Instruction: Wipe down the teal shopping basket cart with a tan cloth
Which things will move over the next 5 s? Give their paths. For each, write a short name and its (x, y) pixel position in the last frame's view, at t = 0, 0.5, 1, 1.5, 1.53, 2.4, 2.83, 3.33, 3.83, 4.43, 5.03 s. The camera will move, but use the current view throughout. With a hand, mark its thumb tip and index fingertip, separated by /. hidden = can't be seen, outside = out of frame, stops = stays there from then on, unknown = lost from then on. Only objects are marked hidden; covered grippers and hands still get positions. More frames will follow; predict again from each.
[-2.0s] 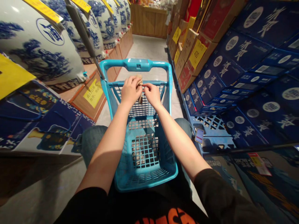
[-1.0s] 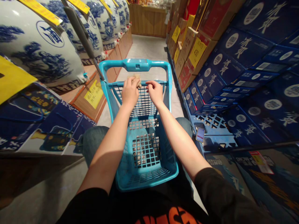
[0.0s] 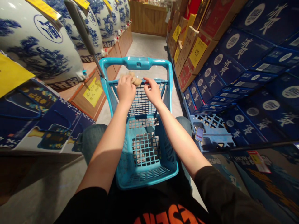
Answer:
tan cloth: (135, 80) (136, 80) (128, 81) (132, 80) (136, 80) (133, 82) (131, 83) (134, 84) (144, 84) (138, 80) (133, 74)
left hand: (131, 85)/(134, 79) (132, 85)/(135, 78) (124, 83)/(130, 77) (128, 84)/(133, 78) (130, 85)/(135, 79) (128, 85)/(132, 77) (125, 84)/(128, 77) (125, 85)/(128, 78) (141, 89)/(144, 80) (132, 81)/(137, 77) (133, 81)/(132, 69)
right hand: (144, 85)/(141, 79) (147, 84)/(143, 79) (147, 85)/(143, 79) (147, 85)/(143, 80) (147, 84)/(143, 80) (147, 85)/(143, 81) (147, 85)/(144, 80) (146, 85)/(142, 80) (147, 83)/(144, 78) (144, 79)/(142, 81) (147, 78)/(142, 79)

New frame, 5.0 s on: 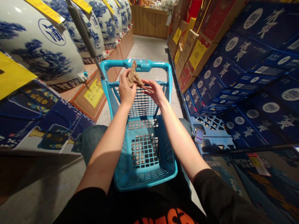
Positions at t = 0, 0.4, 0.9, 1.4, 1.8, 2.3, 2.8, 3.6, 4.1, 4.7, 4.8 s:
tan cloth: (134, 76) (136, 83) (135, 82) (136, 83) (123, 80) (124, 81) (128, 83) (133, 83) (130, 83) (129, 82) (137, 84)
left hand: (133, 83)/(133, 71) (134, 89)/(139, 78) (133, 88)/(140, 82) (135, 88)/(141, 81) (125, 87)/(130, 80) (123, 88)/(124, 75) (128, 88)/(133, 80) (130, 87)/(134, 80) (128, 85)/(134, 80) (128, 86)/(132, 79) (135, 89)/(139, 80)

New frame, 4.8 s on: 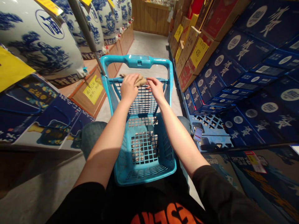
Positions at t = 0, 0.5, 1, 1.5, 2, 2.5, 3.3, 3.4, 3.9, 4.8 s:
tan cloth: (138, 80) (151, 75) (145, 75) (142, 76) (141, 77) (143, 76) (148, 75) (147, 75) (146, 75) (140, 76)
left hand: (135, 86)/(139, 76) (145, 90)/(150, 77) (138, 86)/(143, 77) (138, 85)/(144, 77) (137, 85)/(143, 77) (140, 83)/(143, 77) (139, 83)/(143, 79) (139, 83)/(144, 78) (137, 81)/(141, 77) (141, 85)/(139, 76)
right hand: (146, 80)/(145, 79) (154, 83)/(150, 78) (144, 84)/(143, 77) (145, 85)/(142, 78) (144, 85)/(141, 78) (144, 85)/(143, 74) (151, 83)/(151, 75) (149, 83)/(148, 74) (149, 82)/(148, 76) (146, 88)/(142, 68)

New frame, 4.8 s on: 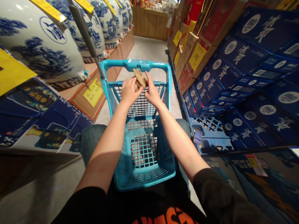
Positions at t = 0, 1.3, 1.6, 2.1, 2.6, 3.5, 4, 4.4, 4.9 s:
tan cloth: (140, 79) (120, 79) (133, 82) (134, 82) (127, 79) (131, 80) (127, 80) (128, 81) (136, 81)
left hand: (141, 88)/(140, 79) (121, 83)/(122, 72) (132, 85)/(138, 79) (132, 84)/(136, 77) (127, 82)/(131, 79) (131, 84)/(133, 76) (126, 84)/(127, 77) (130, 85)/(131, 78) (134, 87)/(133, 75)
right hand: (146, 91)/(142, 72) (150, 90)/(148, 74) (152, 89)/(150, 76) (155, 89)/(153, 77) (160, 88)/(158, 77) (145, 87)/(142, 80) (147, 85)/(144, 80) (146, 85)/(144, 81) (141, 86)/(138, 80)

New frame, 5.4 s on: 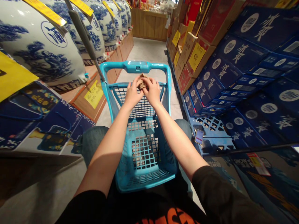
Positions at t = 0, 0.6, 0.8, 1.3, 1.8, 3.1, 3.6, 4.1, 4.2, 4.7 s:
tan cloth: (141, 82) (148, 82) (157, 79) (157, 81) (164, 72) (151, 80) (156, 82) (154, 82) (150, 84) (150, 86)
left hand: (141, 91)/(142, 76) (130, 87)/(135, 82) (130, 87)/(134, 83) (131, 87)/(135, 84) (132, 88)/(137, 87) (130, 88)/(137, 87) (131, 88)/(137, 88) (130, 89)/(136, 89) (130, 90)/(136, 89) (130, 92)/(138, 91)
right hand: (144, 87)/(140, 79) (144, 86)/(143, 86) (156, 84)/(153, 82) (156, 86)/(153, 82) (165, 77)/(159, 73) (150, 85)/(148, 83) (152, 86)/(150, 84) (149, 87)/(149, 85) (146, 89)/(145, 85) (146, 92)/(144, 87)

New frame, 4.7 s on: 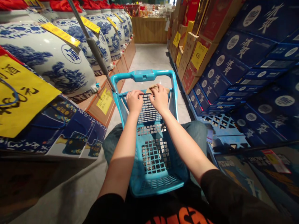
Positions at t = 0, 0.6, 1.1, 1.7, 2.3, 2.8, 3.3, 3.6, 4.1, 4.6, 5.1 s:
tan cloth: (155, 90) (154, 90) (156, 90) (159, 86) (153, 88) (150, 87) (148, 87) (147, 89) (132, 92) (127, 90) (131, 89)
left hand: (138, 97)/(144, 96) (137, 96)/(144, 95) (137, 96)/(144, 95) (136, 97)/(143, 95) (142, 97)/(144, 89) (145, 97)/(147, 90) (151, 95)/(150, 86) (148, 96)/(148, 86) (133, 93)/(134, 89) (134, 94)/(134, 90) (136, 93)/(136, 90)
right hand: (152, 95)/(150, 91) (149, 97)/(146, 92) (153, 96)/(150, 92) (157, 94)/(154, 89) (155, 95)/(150, 88) (156, 94)/(154, 81) unknown

